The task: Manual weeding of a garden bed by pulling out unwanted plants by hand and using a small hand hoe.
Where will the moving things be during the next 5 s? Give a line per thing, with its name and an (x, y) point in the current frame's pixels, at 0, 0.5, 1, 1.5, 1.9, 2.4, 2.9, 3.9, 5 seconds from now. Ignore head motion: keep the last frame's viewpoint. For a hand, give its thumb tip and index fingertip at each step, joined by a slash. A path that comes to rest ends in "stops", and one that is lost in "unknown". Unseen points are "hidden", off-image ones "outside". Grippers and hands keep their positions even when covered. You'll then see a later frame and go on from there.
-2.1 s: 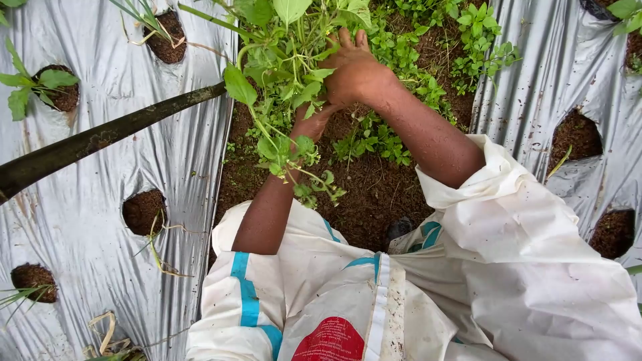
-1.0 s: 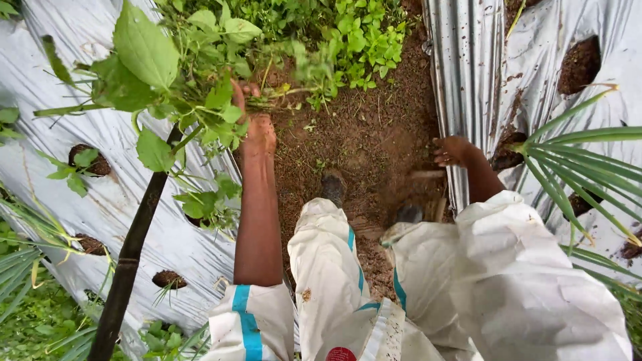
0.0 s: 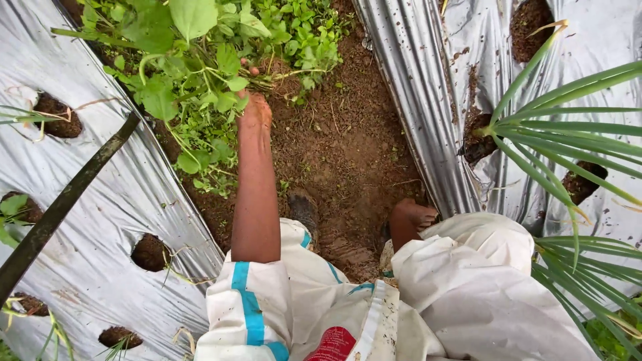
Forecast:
large leafy weed bunch: (206, 65) (211, 32) (200, 63) (216, 138) (213, 153) (217, 147) (211, 140) (210, 138) (212, 144)
small hand hoe: (417, 191) (393, 110) (363, 133) (407, 140) (403, 165) (375, 155) (371, 142) (361, 158) (404, 169)
left hand: (227, 71)/(226, 58) (228, 45)/(233, 26) (184, 34)/(220, 48) (205, 142)/(228, 138) (217, 148)/(239, 148) (220, 146)/(239, 144) (218, 131)/(228, 114) (214, 125)/(220, 110) (213, 127)/(221, 110)
right hand: (414, 205)/(431, 209) (379, 109)/(388, 103) (360, 132)/(348, 133) (379, 144)/(363, 149) (375, 155)/(360, 155) (356, 149)/(345, 156) (355, 139)/(347, 139) (353, 144)/(347, 160) (395, 145)/(376, 146)

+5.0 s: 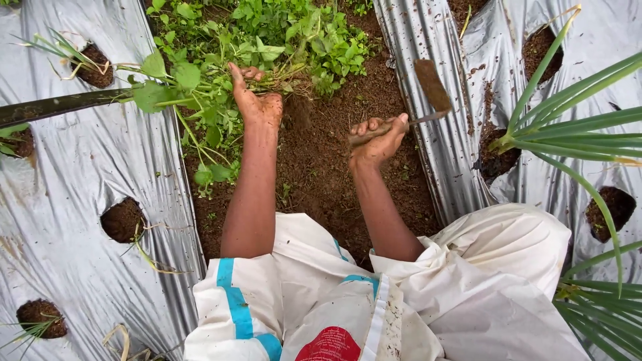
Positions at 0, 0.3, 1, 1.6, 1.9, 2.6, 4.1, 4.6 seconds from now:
large leafy weed bunch: (226, 88) (225, 77) (239, 69) (247, 70) (236, 71) (244, 69) (236, 86) (236, 77)
small hand hoe: (416, 120) (362, 119) (450, 108) (341, 117) (457, 96) (328, 120) (333, 134) (339, 118)
left hand: (232, 64)/(244, 62) (235, 58)/(241, 58) (268, 61)/(270, 79) (278, 62)/(281, 77) (265, 61)/(270, 71) (260, 62)/(267, 59) (233, 77)/(248, 63) (246, 53)/(259, 71)
right hand: (406, 117)/(387, 118) (355, 124)/(349, 137) (438, 108)/(415, 109) (332, 128)/(324, 140) (430, 103)/(407, 110) (323, 135)/(319, 145) (328, 143)/(328, 154) (329, 127)/(326, 142)

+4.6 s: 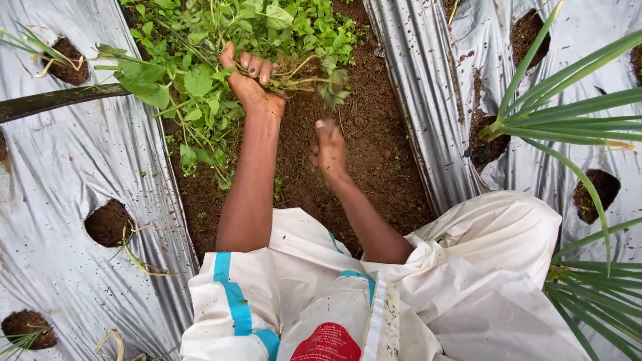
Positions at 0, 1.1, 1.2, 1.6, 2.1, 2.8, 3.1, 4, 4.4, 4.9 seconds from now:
large leafy weed bunch: (221, 72) (226, 66) (228, 62) (146, 94) (127, 100) (316, 17) (409, 121) outside outside outside
small hand hoe: (329, 112) (331, 105) (336, 107) (361, 123) (340, 151) hidden hidden (416, 189) stops
left hand: (230, 46)/(244, 65) (260, 48)/(263, 67) (265, 65)/(263, 42) (155, 82)/(146, 67) (138, 93)/(146, 89) (286, 122)/(263, 86) (365, 229)/(359, 172) outside outside/(411, 353) outside
right hand: (319, 121)/(316, 137) (326, 116)/(321, 119) (332, 111)/(321, 122) (350, 122)/(344, 129) (328, 148)/(326, 161) (366, 98)/(404, 50) (408, 205)/(418, 171) (550, 357)/(535, 320) outside outside

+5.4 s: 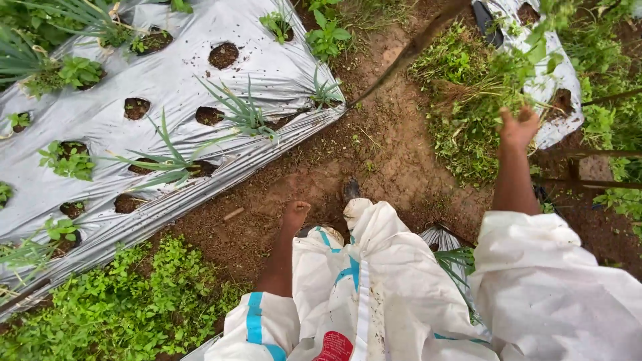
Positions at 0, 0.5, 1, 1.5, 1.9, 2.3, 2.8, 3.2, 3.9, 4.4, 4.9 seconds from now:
large leafy weed bunch: (507, 75) (499, 34) hidden hidden hidden hidden hidden hidden hidden hidden hidden
left hand: (309, 202)/(308, 204) (272, 208)/(270, 205) (243, 260)/(239, 254) (256, 257)/(261, 258) (249, 262)/(261, 272) (286, 259)/(292, 268) (266, 293)/(270, 295) (252, 292)/(254, 293) (163, 302)/(166, 279) (184, 279)/(192, 268) (182, 271)/(192, 268)
right hand: (503, 109)/(519, 105) (383, 143)/(384, 138) (239, 139)/(256, 133) (246, 167)/(238, 153) (246, 173)/(246, 168) (236, 205)/(234, 203) (224, 236)/(222, 241) (186, 257)/(183, 257) (183, 272)/(180, 272) (197, 262)/(196, 262) (204, 258)/(204, 259)

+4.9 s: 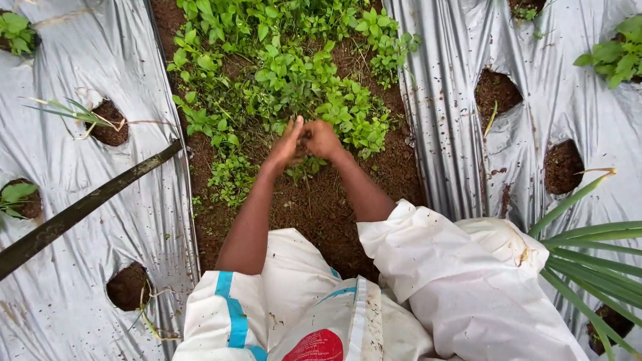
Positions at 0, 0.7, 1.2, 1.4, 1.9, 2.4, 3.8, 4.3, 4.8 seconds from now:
small leafy weed sprigs: hidden hidden hidden hidden hidden (389, 71) (279, 116) (284, 143) (312, 142)
left hand: (305, 118)/(295, 123) (328, 162)/(315, 143) (327, 172)/(319, 156) (327, 171)/(320, 155) (330, 172)/(324, 154) (332, 168)/(327, 149) (255, 111)/(285, 125) (290, 150)/(293, 144) (314, 134)/(309, 143)
right hand: (303, 141)/(300, 140) (400, 140)/(398, 142) (384, 124)/(388, 121) (382, 119)/(383, 114) (379, 111)/(377, 108) (395, 71)/(395, 65) (360, 160)/(358, 157) (334, 140)/(330, 138) (333, 155)/(335, 159)

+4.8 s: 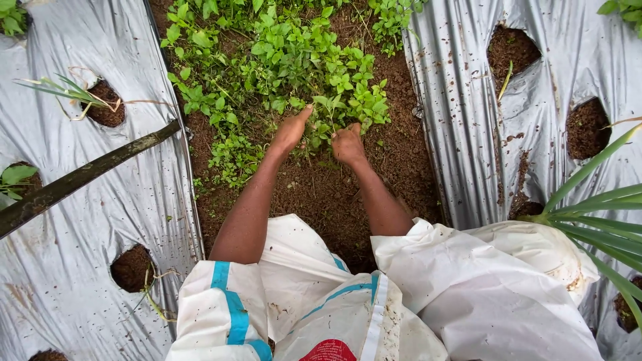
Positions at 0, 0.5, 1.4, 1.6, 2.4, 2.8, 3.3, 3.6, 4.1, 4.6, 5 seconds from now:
small leafy weed sprigs: (311, 118) (263, 93) (296, 81) (286, 92) (323, 79) (319, 84) (334, 89) (339, 86) (338, 89) (341, 104) (340, 94)
left hand: (312, 109)/(308, 120) (273, 99)/(282, 99) (278, 82)/(286, 92) (284, 86)/(296, 90) (315, 96)/(317, 93) (319, 104)/(320, 94) (327, 108)/(327, 103) (342, 95)/(337, 92) (332, 95)/(340, 96) (339, 99)/(348, 107) (338, 86)/(345, 91)
right hand: (334, 134)/(337, 138) (318, 99)/(321, 97) (319, 104)/(311, 118) (305, 119)/(302, 134) (327, 8)/(326, 13) (356, 86)/(361, 85) (362, 89)/(364, 99) (360, 70)/(358, 76) (352, 66)/(348, 66) (361, 65)/(361, 78) (353, 50)/(356, 54)

